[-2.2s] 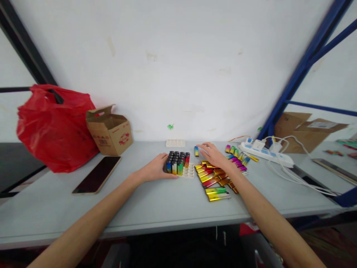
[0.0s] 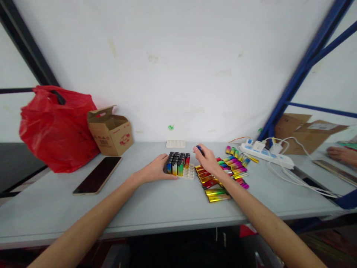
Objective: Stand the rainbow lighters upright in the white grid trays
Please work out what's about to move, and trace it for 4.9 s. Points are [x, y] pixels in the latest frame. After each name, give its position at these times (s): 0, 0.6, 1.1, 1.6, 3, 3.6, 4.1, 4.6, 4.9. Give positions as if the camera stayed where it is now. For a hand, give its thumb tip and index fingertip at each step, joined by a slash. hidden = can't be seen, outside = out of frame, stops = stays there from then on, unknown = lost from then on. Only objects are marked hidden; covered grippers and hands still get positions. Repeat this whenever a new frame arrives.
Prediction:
blue-gold lighter: [200, 150] [189, 163] [188, 160] [187, 163] [187, 163] [187, 163] [187, 163] hidden hidden
green-gold lighter: hidden hidden hidden hidden [203, 146] [205, 150] [192, 167] [187, 165] [187, 166]
right hand: [194, 148]/[196, 155] [185, 160]/[195, 166] [185, 163]/[187, 163] [202, 151]/[201, 153] [201, 143]/[199, 150] [197, 147]/[205, 156] [188, 159]/[197, 166] [183, 170]/[193, 174] [216, 144]/[215, 144]

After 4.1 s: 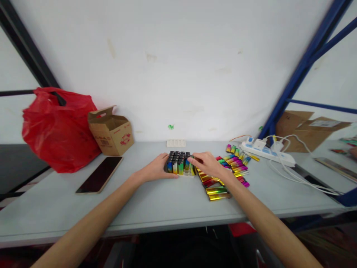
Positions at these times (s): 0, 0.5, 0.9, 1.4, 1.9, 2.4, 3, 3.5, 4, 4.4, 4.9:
green-gold lighter: hidden hidden hidden hidden hidden hidden [229, 153] [211, 144] [202, 149] [194, 166] [187, 168]
right hand: [188, 159]/[197, 165] [183, 169]/[193, 173] [217, 143]/[215, 143] [224, 151]/[225, 151] unknown

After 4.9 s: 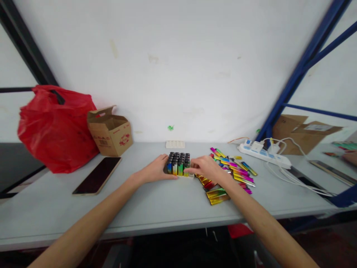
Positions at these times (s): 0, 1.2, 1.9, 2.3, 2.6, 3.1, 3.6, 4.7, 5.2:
silver-gold lighter: hidden [221, 147] [205, 149] [193, 157] [192, 158] [192, 160] stops
pink-gold lighter: hidden hidden hidden hidden hidden hidden hidden [202, 157] [209, 150]
right hand: [185, 167]/[194, 170] [219, 140]/[218, 143] [204, 142]/[200, 153] [193, 154]/[193, 153] [192, 157]/[192, 155] [192, 160]/[193, 159] [192, 161]/[193, 158] [204, 158]/[204, 158] [208, 142]/[207, 146]

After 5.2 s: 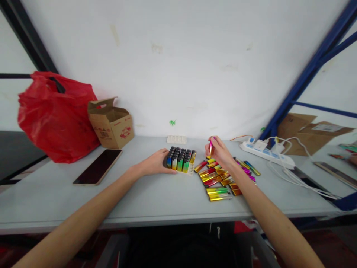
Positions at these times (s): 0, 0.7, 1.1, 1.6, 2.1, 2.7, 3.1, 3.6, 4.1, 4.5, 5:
pink-gold lighter: [211, 146] [206, 146] [196, 160] [194, 158] stops
red-gold lighter: [200, 166] [200, 166] [200, 166] [200, 166] [200, 166] [200, 166] [196, 164] [199, 156] [203, 149] [206, 153] [203, 148]
right hand: [210, 138]/[209, 142] [200, 144]/[201, 152] [194, 152]/[202, 162] [191, 156]/[200, 164] [203, 151]/[199, 150] [205, 159]/[205, 160] [196, 168]/[195, 159] [198, 155]/[197, 147] [201, 145]/[197, 150] [202, 144]/[207, 158] [202, 143]/[199, 151]

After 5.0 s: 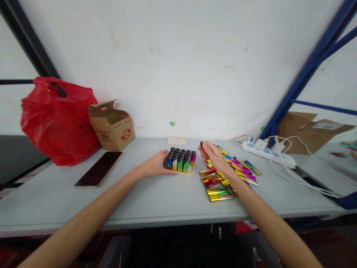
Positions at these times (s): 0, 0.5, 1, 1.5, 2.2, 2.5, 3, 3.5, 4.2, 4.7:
red-gold lighter: [202, 148] [193, 162] [192, 162] [193, 162] [193, 162] [193, 162] [193, 162] [193, 162] hidden hidden
blue-gold lighter: hidden hidden hidden [227, 149] [217, 147] [212, 147] [210, 147] [204, 153] [195, 162] [193, 163]
right hand: [202, 144]/[199, 151] [192, 160]/[196, 163] [194, 157]/[202, 163] [223, 148]/[222, 149] [218, 147]/[216, 148] [208, 144]/[211, 148] [202, 143]/[209, 154] unknown

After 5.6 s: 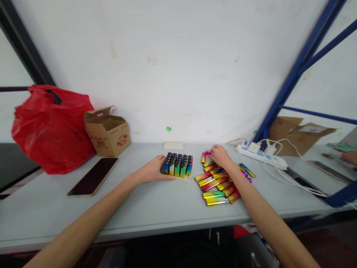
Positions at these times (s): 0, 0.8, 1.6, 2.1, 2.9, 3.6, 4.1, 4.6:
empty white grid tray: [173, 145] [173, 145] [173, 145] [173, 145] [173, 145] [172, 145] [183, 140] [183, 162]
pink-gold lighter: [209, 153] [202, 152] [200, 157] [194, 165] [189, 171] stops
right hand: [210, 154]/[210, 153] [197, 150]/[201, 159] [195, 150]/[199, 162] [192, 159]/[193, 161] [189, 173]/[190, 169] [178, 150]/[176, 146] [191, 146]/[190, 144] [197, 168]/[194, 166]

